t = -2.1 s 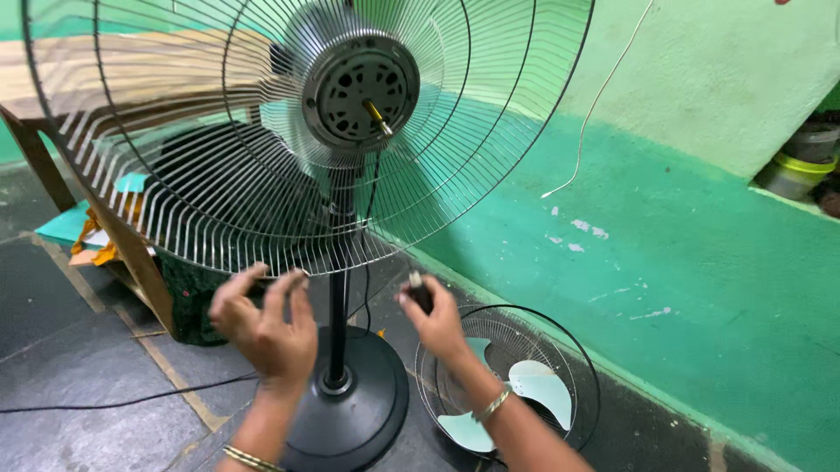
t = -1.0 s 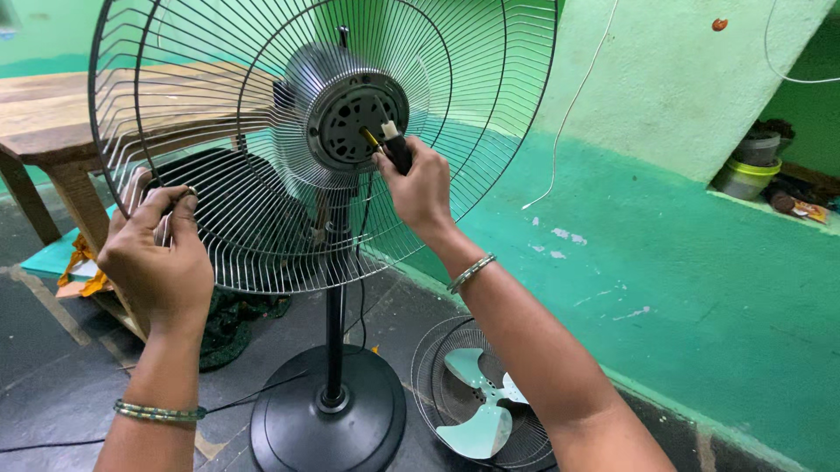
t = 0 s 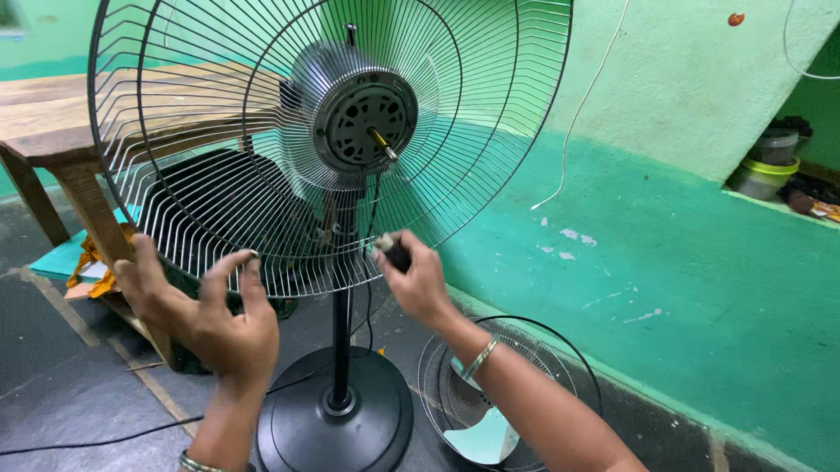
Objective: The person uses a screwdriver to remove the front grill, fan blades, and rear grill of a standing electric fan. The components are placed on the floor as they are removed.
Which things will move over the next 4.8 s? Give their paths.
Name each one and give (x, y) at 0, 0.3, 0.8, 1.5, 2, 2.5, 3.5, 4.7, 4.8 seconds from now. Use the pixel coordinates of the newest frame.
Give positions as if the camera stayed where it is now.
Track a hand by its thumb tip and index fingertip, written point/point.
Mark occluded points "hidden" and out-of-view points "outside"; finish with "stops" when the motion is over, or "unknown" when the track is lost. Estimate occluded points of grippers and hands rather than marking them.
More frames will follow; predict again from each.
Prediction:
black-handled screwdriver: (394, 253) (391, 239) (395, 243) (361, 369) (339, 418) (338, 442) (352, 420) (436, 168) (439, 166)
small metal screw: (255, 256) (303, 254) (326, 247) (320, 341) (295, 400) outside outside hidden hidden
left hand: (254, 263)/(248, 267) (300, 262)/(296, 257) (323, 252)/(326, 242) (317, 347)/(318, 338) (296, 404)/(296, 397) (275, 470)/outside outside (373, 166)/(380, 146) (394, 175)/(381, 152)
right hand: (374, 253)/(382, 247) (385, 250)/(385, 230) (386, 259)/(388, 233) (359, 386)/(357, 369) (336, 432)/(336, 421) (338, 453)/(338, 445) (351, 429)/(348, 418) (441, 176)/(447, 162) (441, 170)/(450, 159)

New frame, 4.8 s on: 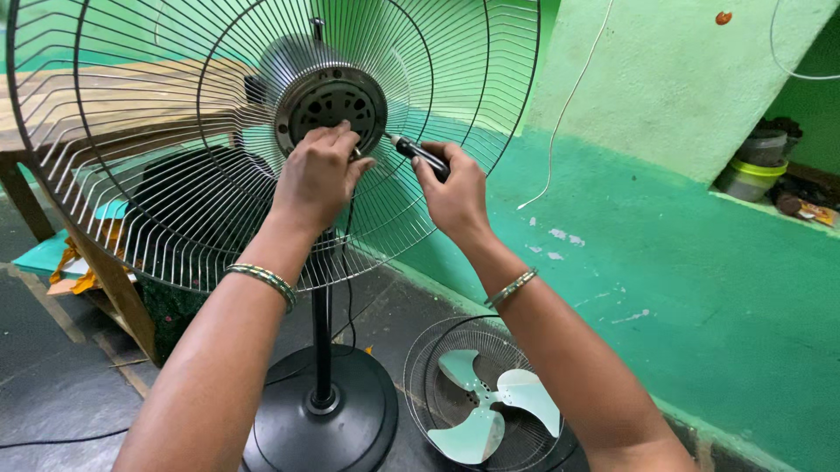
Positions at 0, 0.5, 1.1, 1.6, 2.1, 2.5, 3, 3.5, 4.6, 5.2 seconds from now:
black-handled screwdriver: (413, 152) (413, 148) (413, 145) (416, 145) (412, 148) (406, 149) (401, 144) (396, 145) (402, 137) (411, 153)
left hand: (366, 162)/(352, 137) (367, 157)/(355, 142) (345, 157)/(352, 122) (346, 160)/(360, 139) (346, 157)/(360, 140) (348, 159)/(359, 140) (365, 166)/(359, 143) (367, 170)/(360, 139) (360, 187)/(354, 131) (360, 193)/(351, 130)
right hand: (416, 157)/(426, 145) (413, 149)/(422, 143) (415, 145)/(423, 142) (416, 145)/(424, 141) (411, 153)/(421, 143) (404, 161)/(414, 147) (402, 157)/(412, 145) (402, 169)/(398, 152) (406, 135)/(415, 131) (414, 163)/(423, 145)

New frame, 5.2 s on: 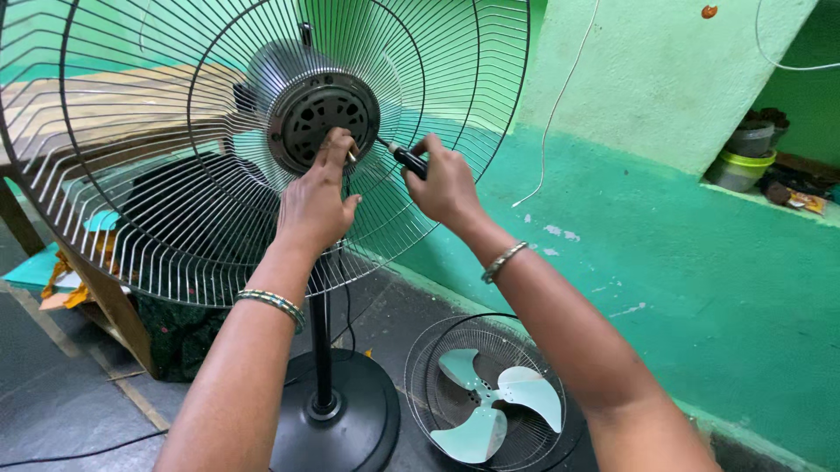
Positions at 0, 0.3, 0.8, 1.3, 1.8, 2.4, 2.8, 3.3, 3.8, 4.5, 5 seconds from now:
black-handled screwdriver: (407, 159) (406, 149) (404, 151) (402, 142) (397, 143) (392, 140) (411, 122) (374, 120) (370, 118) (364, 111) (346, 104)
right hand: (410, 168)/(418, 150) (410, 155)/(415, 151) (407, 153)/(412, 156) (422, 157)/(414, 138) (410, 150)/(410, 137) (403, 154)/(400, 134) (410, 126)/(419, 114) (365, 119)/(379, 109) (365, 120)/(378, 114) (355, 114)/(372, 106) (366, 122)/(357, 98)

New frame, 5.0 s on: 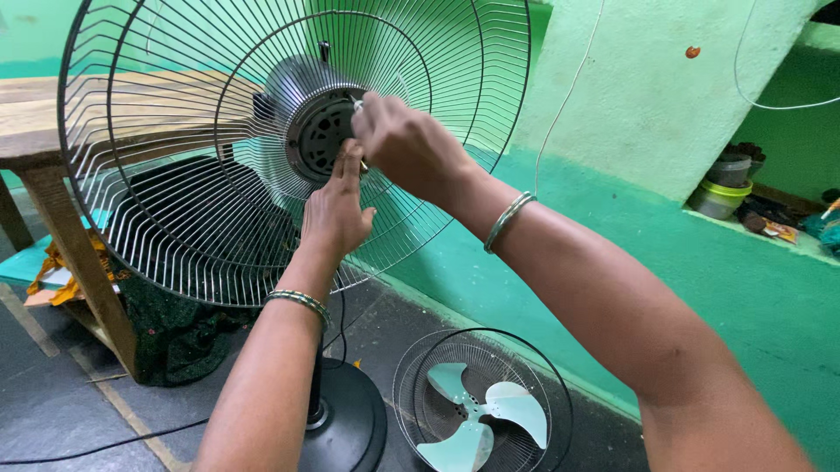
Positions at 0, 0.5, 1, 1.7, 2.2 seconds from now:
right hand: (378, 127)/(371, 104) (372, 119)/(380, 110) (383, 132)/(376, 112) (369, 134)/(373, 110) (381, 105)/(376, 113)

